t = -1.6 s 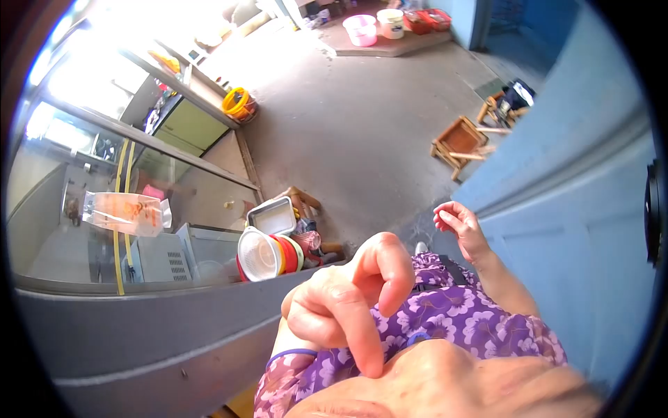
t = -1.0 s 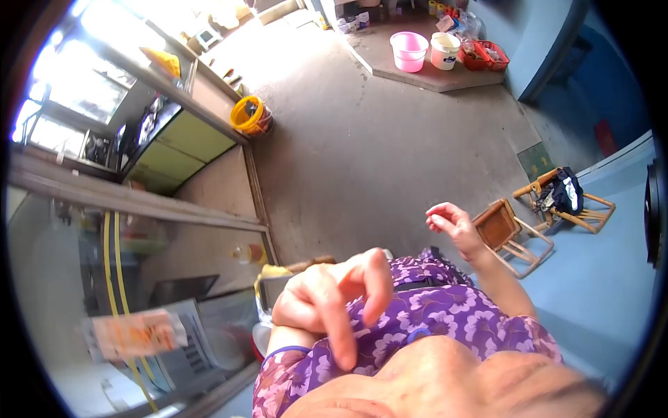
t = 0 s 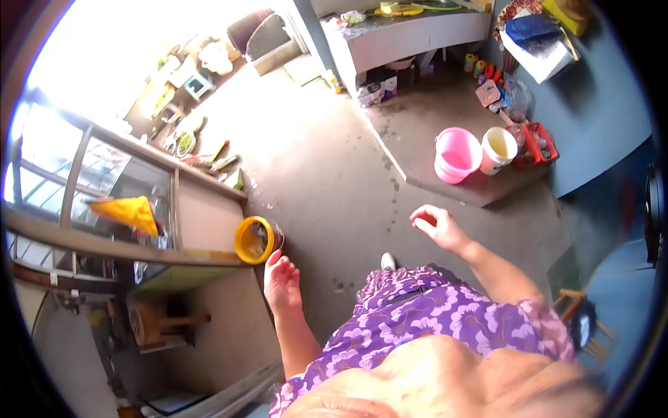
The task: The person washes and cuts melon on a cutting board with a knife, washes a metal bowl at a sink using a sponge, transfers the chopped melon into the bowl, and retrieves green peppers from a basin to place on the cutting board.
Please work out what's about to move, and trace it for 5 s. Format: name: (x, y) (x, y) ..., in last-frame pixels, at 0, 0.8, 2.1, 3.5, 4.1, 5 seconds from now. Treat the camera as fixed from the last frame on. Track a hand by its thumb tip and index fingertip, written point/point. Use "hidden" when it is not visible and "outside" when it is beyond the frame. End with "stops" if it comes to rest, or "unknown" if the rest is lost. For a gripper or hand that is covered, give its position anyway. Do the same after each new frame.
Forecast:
peeled melon piece: hidden outside outside outside outside (401, 0)
left hand: (278, 263)/(277, 251) (344, 23)/(346, 23) outside outside outside (407, 7)/(403, 12)
right hand: (415, 221)/(413, 219) (394, 22)/(393, 23) outside outside outside (403, 8)/(398, 7)

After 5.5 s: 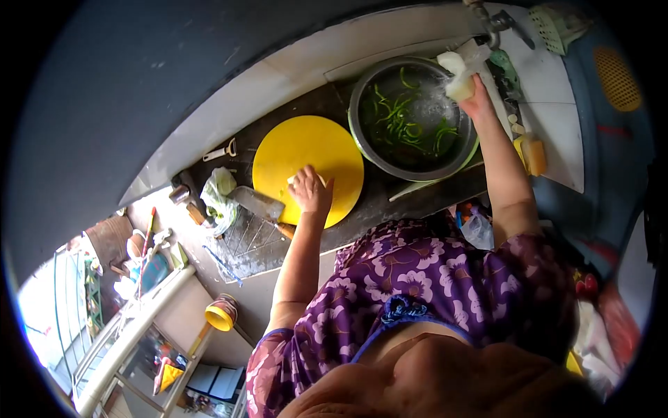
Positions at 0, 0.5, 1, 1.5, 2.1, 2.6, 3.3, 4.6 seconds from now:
peeled melon piece: (300, 181) (319, 179) (319, 179) (319, 179) (319, 179) (309, 179) (250, 226) (264, 214)
peeled melon piece: (457, 77) (444, 78) (441, 73) (441, 56) (357, 136) (346, 197) (276, 236) (290, 222)
left hand: (332, 180)/(311, 168) (433, 66)/(434, 70) (458, 90)/(430, 57) (444, 60)/(449, 62) (366, 138)/(360, 133) (346, 200)/(333, 192) (272, 236)/(264, 232) (288, 222)/(280, 219)
right hand: (469, 70)/(457, 66) (438, 97)/(445, 85) (458, 59)/(442, 61) (456, 85)/(452, 74) (486, 71)/(486, 54) (442, 90)/(436, 92) (296, 144)/(285, 134) (352, 216)/(331, 212)

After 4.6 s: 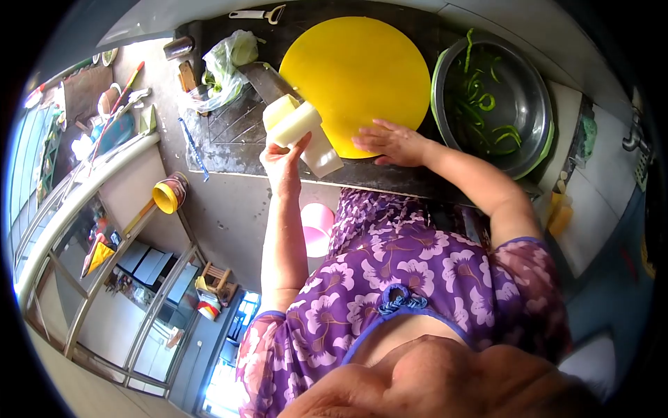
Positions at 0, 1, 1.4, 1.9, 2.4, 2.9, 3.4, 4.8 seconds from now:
peeled melon piece: (280, 110) (264, 115) (247, 136) (222, 160) (234, 150) (238, 138) (243, 136) (269, 138)
peeled melon piece: (305, 135) (291, 138) (280, 152) (255, 173) (270, 164) (277, 154) (279, 151) (282, 168)
cleaver with wooden handle: (268, 83) (268, 83) (268, 83) (281, 89) (387, 33) (298, 103) (367, 67) (389, 42)
left hand: (306, 136)/(295, 125) (291, 138)/(279, 129) (279, 153)/(267, 145) (253, 173)/(243, 165) (267, 166)/(257, 157) (274, 158)/(263, 148) (276, 152)/(266, 142) (283, 167)/(277, 153)
right hand: (377, 163)/(357, 145) (520, 79)/(516, 81) (311, 140)/(310, 126) (288, 135)/(292, 105) (408, 64)/(410, 59) (332, 118)/(335, 116) (403, 101)/(402, 97) (405, 70)/(407, 57)

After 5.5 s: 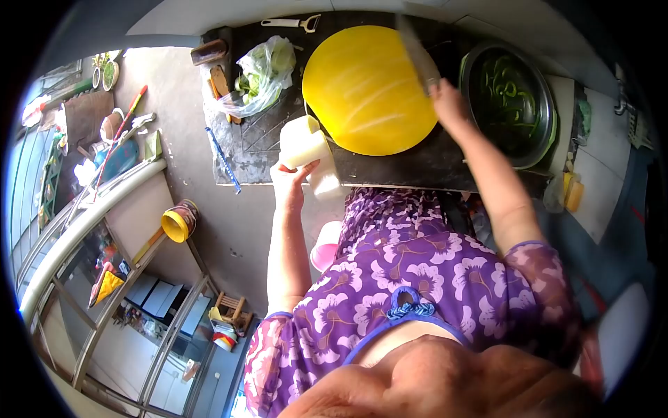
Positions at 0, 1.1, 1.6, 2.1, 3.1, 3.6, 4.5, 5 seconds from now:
peeled melon piece: (297, 130) (308, 114) (336, 110) (387, 108) (314, 121) (298, 133) (301, 131) (310, 121)
peeled melon piece: (315, 160) (322, 148) (347, 145) (401, 139) (343, 138) (329, 146) (331, 148) (338, 139)
cleaver with wooden handle: (419, 56) (428, 56) (369, 88) (369, 88) (369, 88) (355, 80) (420, 48) (372, 103)
left hand: (316, 160)/(306, 149) (324, 146)/(314, 134) (349, 141)/(338, 126) (405, 139)/(393, 127) (343, 140)/(332, 130) (327, 147)/(314, 139) (329, 150)/(318, 140) (339, 142)/(327, 132)
right hand: (429, 86)/(437, 88) (452, 92)/(454, 82) (474, 83)/(479, 73) (474, 101)/(470, 95) (468, 74)/(455, 80) (391, 112)/(387, 98) (436, 68)/(441, 69) (451, 86)/(448, 82)

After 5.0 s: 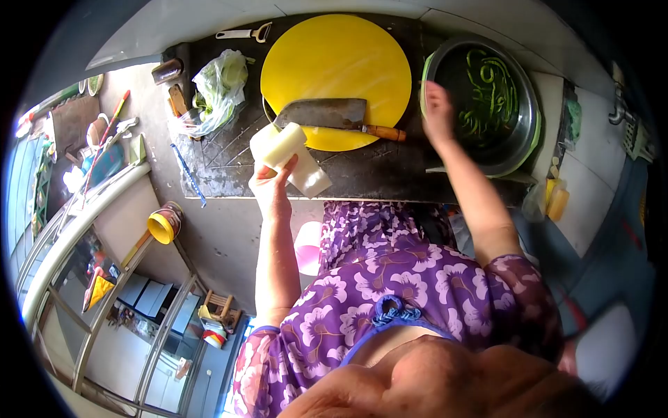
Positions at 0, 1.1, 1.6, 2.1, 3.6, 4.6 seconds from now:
peeled melon piece: (264, 139) (235, 149) (262, 122) (234, 133) (244, 148) (250, 141)
peeled melon piece: (293, 156) (264, 161) (272, 160) (227, 169) (240, 176) (235, 170)
cleaver with wooden handle: (330, 115) (312, 45) (319, 36) (316, 71) (350, 70) (391, 88)
left hand: (294, 159)/(283, 149) (273, 165)/(264, 156) (287, 166)/(281, 144) (237, 178)/(238, 151) (244, 178)/(249, 154) (234, 169)/(244, 146)
right hand: (422, 90)/(420, 85) (345, 61)/(354, 62) (355, 47)/(362, 36) (355, 80)/(358, 67) (375, 103)/(384, 104) (411, 116)/(418, 116)

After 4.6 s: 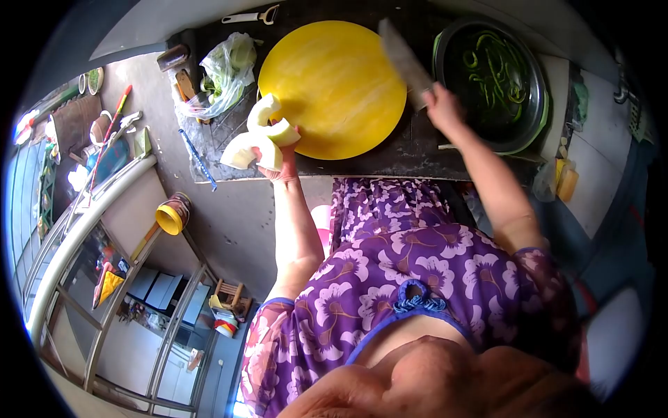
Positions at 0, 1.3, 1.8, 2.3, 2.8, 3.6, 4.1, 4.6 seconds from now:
peeled melon piece: (265, 118) (355, 88) stops
peeled melon piece: (252, 147) (319, 53) stops
cleaver with wooden handle: (406, 65) (451, 58) (427, 48) (429, 29) (404, 28) (419, 58) (406, 48) (397, 51)
round yellow cutting board: (332, 90) (332, 90) (332, 90) (332, 90) (332, 90) (332, 90) (336, 69) (336, 70)
left hand: (250, 147)/(259, 124) (458, 104)/(458, 109) (439, 85)/(434, 85) (428, 81)/(424, 75) (365, 67)/(366, 45) (387, 112)/(385, 88) (278, 96)/(278, 84) (272, 97)/(266, 88)
right hand: (426, 92)/(432, 92) (454, 85)/(439, 84) (457, 65)/(450, 68) (412, 57)/(391, 34) (470, 82)/(456, 81) (449, 48)/(427, 53) (419, 85)/(420, 84) (412, 85)/(414, 86)

